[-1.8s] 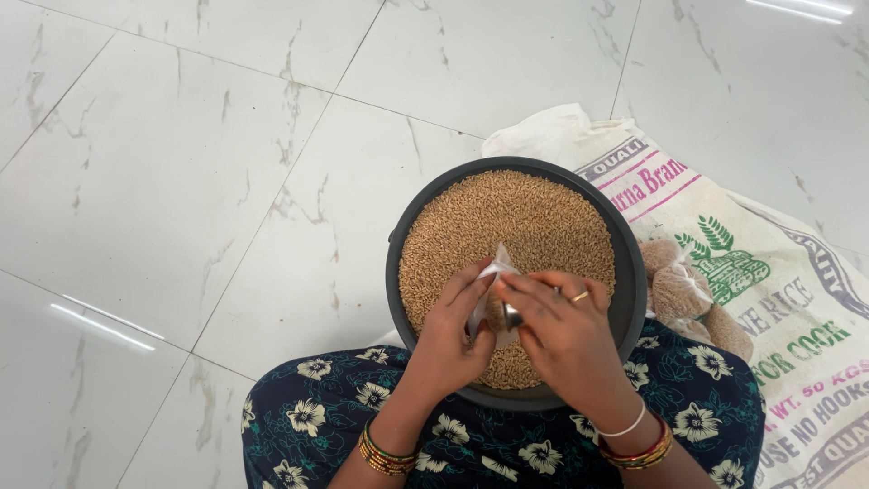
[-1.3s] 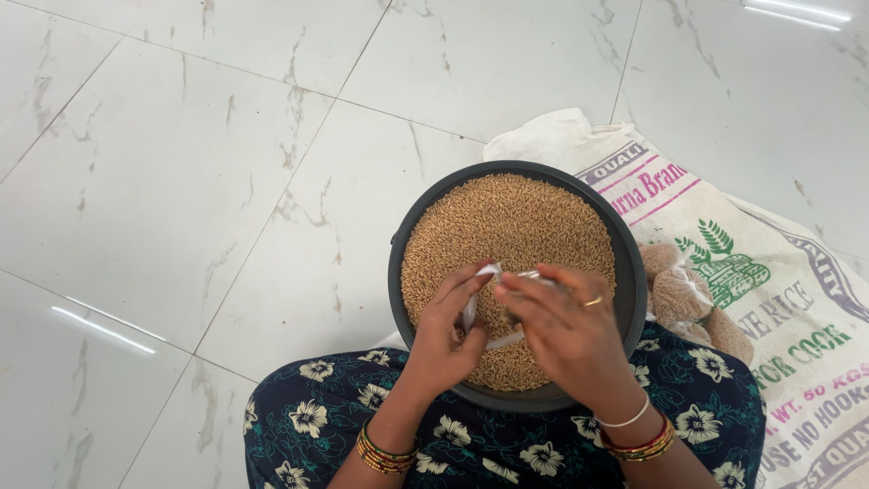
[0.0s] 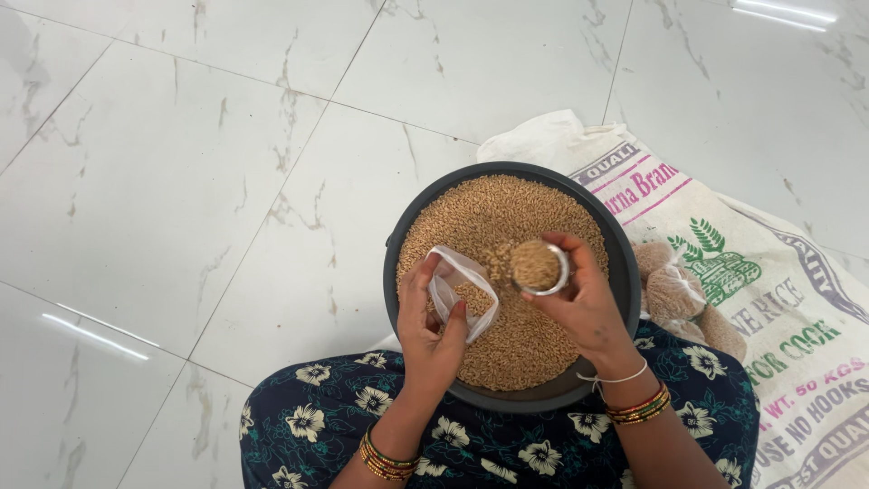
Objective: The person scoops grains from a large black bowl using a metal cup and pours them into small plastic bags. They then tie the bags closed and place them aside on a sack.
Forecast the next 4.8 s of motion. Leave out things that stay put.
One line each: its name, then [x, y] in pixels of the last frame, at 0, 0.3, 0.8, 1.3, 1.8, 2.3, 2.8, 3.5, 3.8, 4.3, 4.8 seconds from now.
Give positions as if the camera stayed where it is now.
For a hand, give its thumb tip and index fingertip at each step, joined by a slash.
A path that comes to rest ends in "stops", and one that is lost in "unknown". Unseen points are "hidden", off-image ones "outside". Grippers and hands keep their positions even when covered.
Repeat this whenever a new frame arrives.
small metal cup: [540, 268] [548, 267] [539, 286] [533, 298] [516, 293] [546, 291] [537, 317] [534, 328] [532, 337] stops
small clear plastic bag: [463, 293] [465, 293] [485, 299] [486, 302] [483, 298] [491, 301] [489, 302] [492, 301] [509, 295] [508, 292] [497, 294]
left hand: [457, 305]/[435, 254] [459, 304]/[440, 254] [478, 314]/[465, 259] [478, 336]/[481, 269] [478, 335]/[481, 273] [459, 317]/[478, 271] [457, 316]/[466, 273] [462, 319]/[483, 288] [504, 338]/[497, 314] [482, 324]/[487, 310] [470, 311]/[470, 304]
right hand: [525, 299]/[542, 239] [530, 292]/[551, 235] [533, 319]/[564, 249] [517, 331]/[530, 285] [519, 332]/[492, 313] [558, 324]/[564, 308] [563, 340]/[554, 338] [516, 287]/[505, 269] [543, 281]/[531, 263] [513, 301]/[499, 282] [525, 292]/[522, 276]

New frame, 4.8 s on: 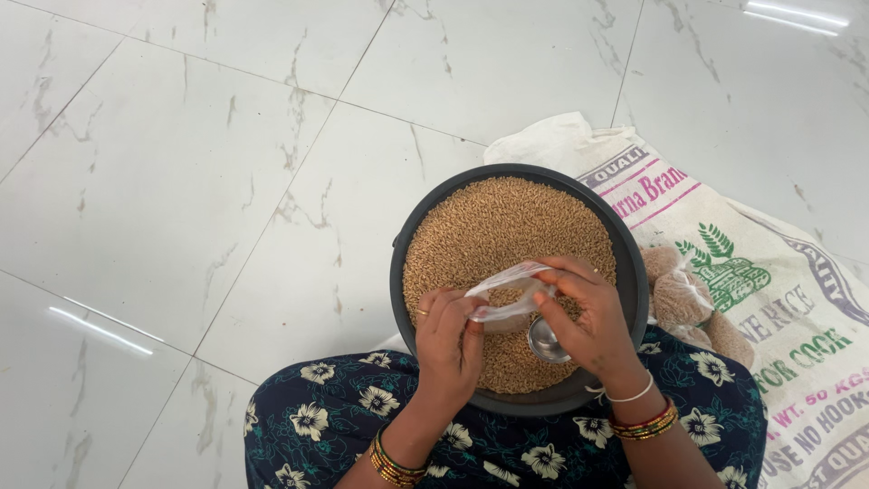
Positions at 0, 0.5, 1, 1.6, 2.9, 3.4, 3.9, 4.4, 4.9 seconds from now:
small clear plastic bag: [508, 296] [508, 317] [505, 322] [517, 327] [519, 336] [512, 313] [499, 334] [501, 329] [492, 329]
left hand: [480, 313]/[481, 306] [476, 307]/[468, 308] [457, 302]/[469, 304] [477, 316]/[484, 275] [486, 321]/[478, 333] [524, 361]/[520, 355] [495, 316]/[494, 312] [492, 306]/[489, 307] [483, 301]/[487, 303]
right hand: [536, 295]/[533, 279] [537, 294]/[536, 309] [526, 291]/[528, 286] [536, 295]/[533, 301] [533, 303]/[530, 310] [532, 305]/[538, 311] [501, 337]/[526, 334] [505, 325]/[514, 318] [496, 321]/[496, 310]

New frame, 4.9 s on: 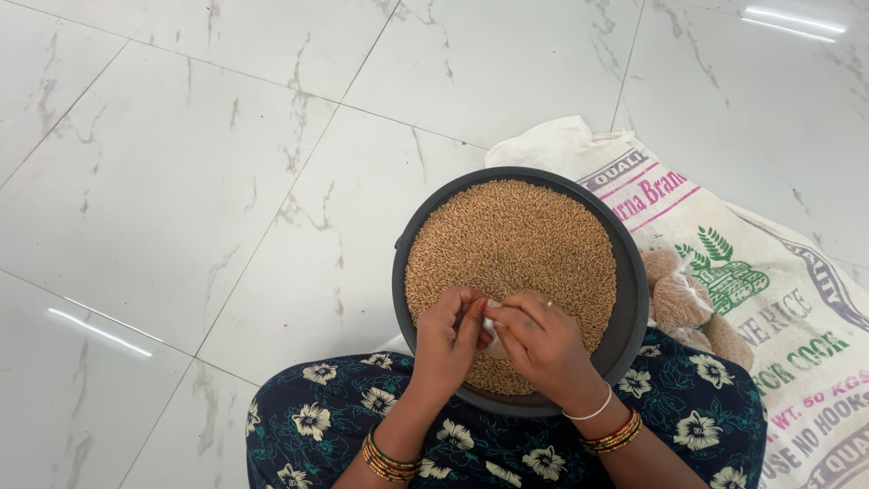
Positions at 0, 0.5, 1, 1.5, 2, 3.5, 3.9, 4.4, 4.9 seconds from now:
small clear plastic bag: [492, 330] [500, 315] [495, 311] [494, 305] [492, 304] [706, 245] [692, 295] [669, 305] [665, 305]
left hand: [482, 303]/[486, 304] [497, 329]/[487, 308] [499, 331]/[494, 314] [496, 316]/[491, 297] [493, 319]/[493, 299] [419, 379]/[420, 366] [428, 385]/[430, 378] [352, 346]/[350, 329] [484, 356]/[477, 326]
right hand: [496, 323]/[495, 312] [498, 322]/[500, 328] [513, 306]/[497, 321] [515, 305]/[500, 303] [511, 309]/[498, 312] [741, 242]/[755, 247] [725, 271]/[729, 269] [650, 270]/[657, 266] [633, 275]/[634, 273]

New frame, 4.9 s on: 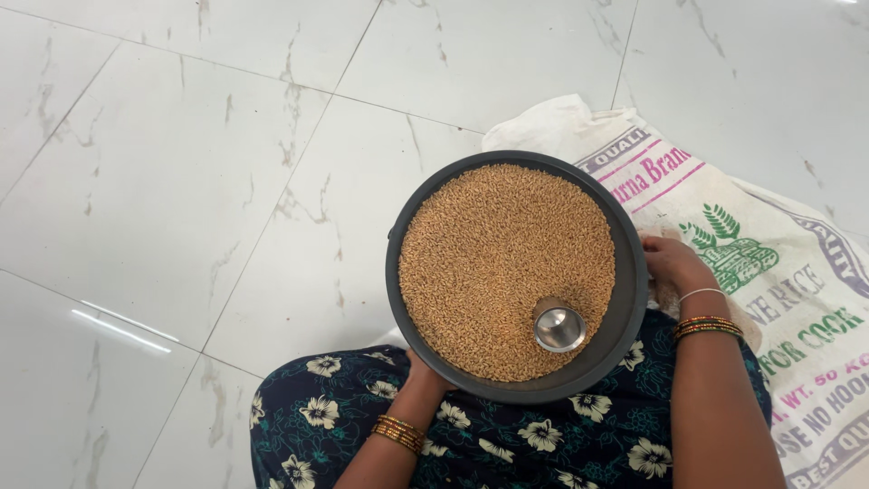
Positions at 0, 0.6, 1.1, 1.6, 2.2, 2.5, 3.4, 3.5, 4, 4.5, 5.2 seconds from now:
small clear plastic bag: [661, 283] [659, 274] [652, 246] stops
small clear plastic bag: hidden hidden [402, 313] [498, 274] [515, 286] [499, 293] [462, 251] [459, 259] [474, 277] [469, 258] [465, 262]
left hand: [482, 340]/[475, 311] [479, 384]/[481, 360] [370, 330]/[375, 327] [472, 286]/[472, 274] [490, 306]/[491, 300] [457, 287]/[440, 304] [494, 310]/[486, 302] [497, 318]/[496, 305] [472, 302]/[463, 301] [455, 290]/[466, 290] [447, 288]/[439, 302]
right hand: [631, 254]/[632, 252] [627, 256]/[629, 255] [660, 203]/[662, 201] [505, 270]/[505, 275] [553, 243]/[544, 247] [542, 247]/[541, 244] [485, 326]/[491, 286] [486, 317]/[492, 285] [538, 269]/[523, 274] [529, 263]/[524, 262] [518, 284]/[512, 264]

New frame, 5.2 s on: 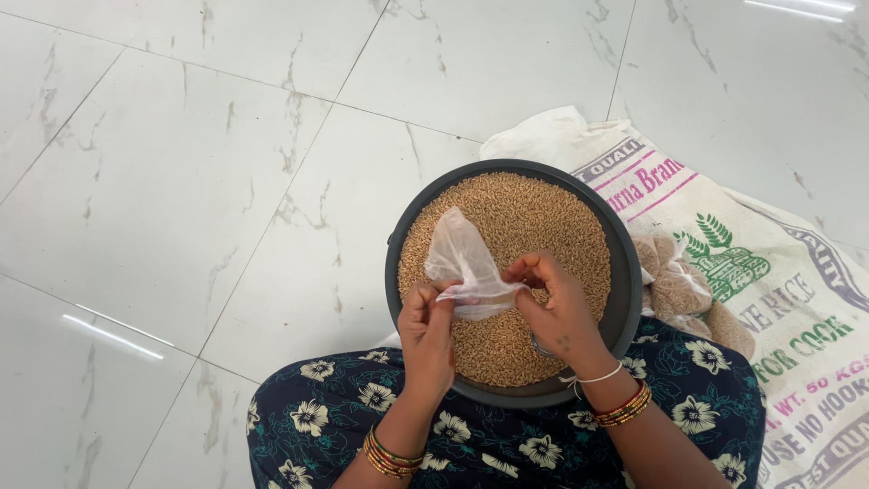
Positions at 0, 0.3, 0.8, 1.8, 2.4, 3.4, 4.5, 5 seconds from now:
small metal cup: [545, 342] [545, 342] [545, 342] [545, 342] [543, 309] [516, 319] [539, 274] [531, 308]
small clear plastic bag: [467, 269] [476, 287] [488, 287] [495, 293] [491, 293] [484, 291] [468, 281] [466, 281]
left hand: [449, 295]/[441, 309] [437, 287]/[429, 281] [478, 294]/[472, 291] [465, 289]/[473, 292] [460, 286]/[468, 294] [447, 288]/[457, 292] [433, 290]/[426, 294] [432, 291]/[426, 296]
right hand: [520, 292]/[514, 272] [516, 298]/[508, 282] [507, 305]/[514, 303] [559, 326]/[550, 320] [537, 339]/[534, 307] [489, 344]/[491, 301] [520, 303]/[553, 294] [527, 321]/[529, 287]

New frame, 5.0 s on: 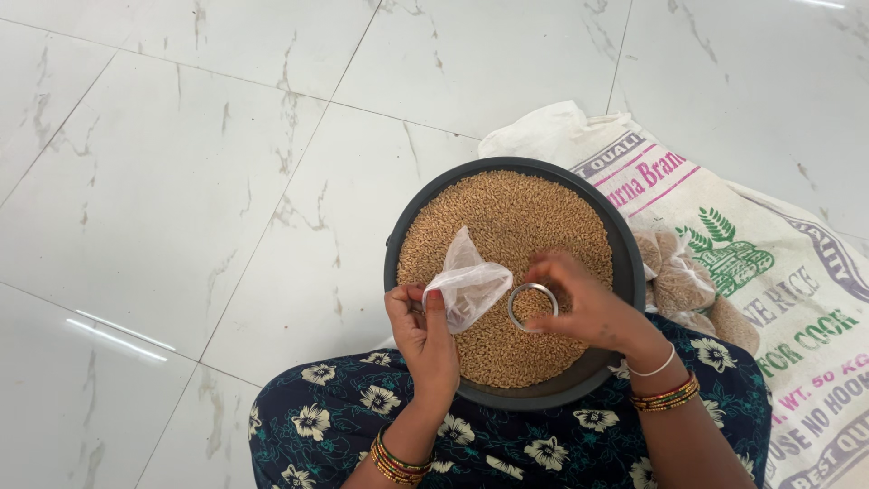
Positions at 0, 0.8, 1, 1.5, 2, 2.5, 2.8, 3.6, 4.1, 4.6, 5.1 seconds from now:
small metal cup: [532, 307] [532, 307] [532, 307] [541, 306] [523, 328] [510, 316] [505, 304] [553, 330] [519, 296] [527, 287] [540, 270]
small clear plastic bag: [467, 283] [470, 284] [470, 283] [474, 290] [484, 291] [488, 310] [488, 315] [486, 317] stops
left hand: [433, 293]/[427, 298] [436, 294]/[430, 297] [436, 293]/[430, 298] [442, 295]/[432, 296] [470, 293]/[465, 303] [482, 294]/[492, 303] [477, 292]/[497, 288] [462, 290]/[479, 278] [453, 292]/[468, 273] stops
right hand: [529, 323]/[531, 288] [542, 270]/[529, 268] [532, 292]/[526, 272] [538, 336]/[523, 287] [522, 367]/[514, 305] [512, 347]/[504, 307] [518, 345]/[493, 322] [560, 337]/[545, 315] [512, 319]/[526, 304] [536, 310]/[539, 293] [524, 295]/[552, 250]

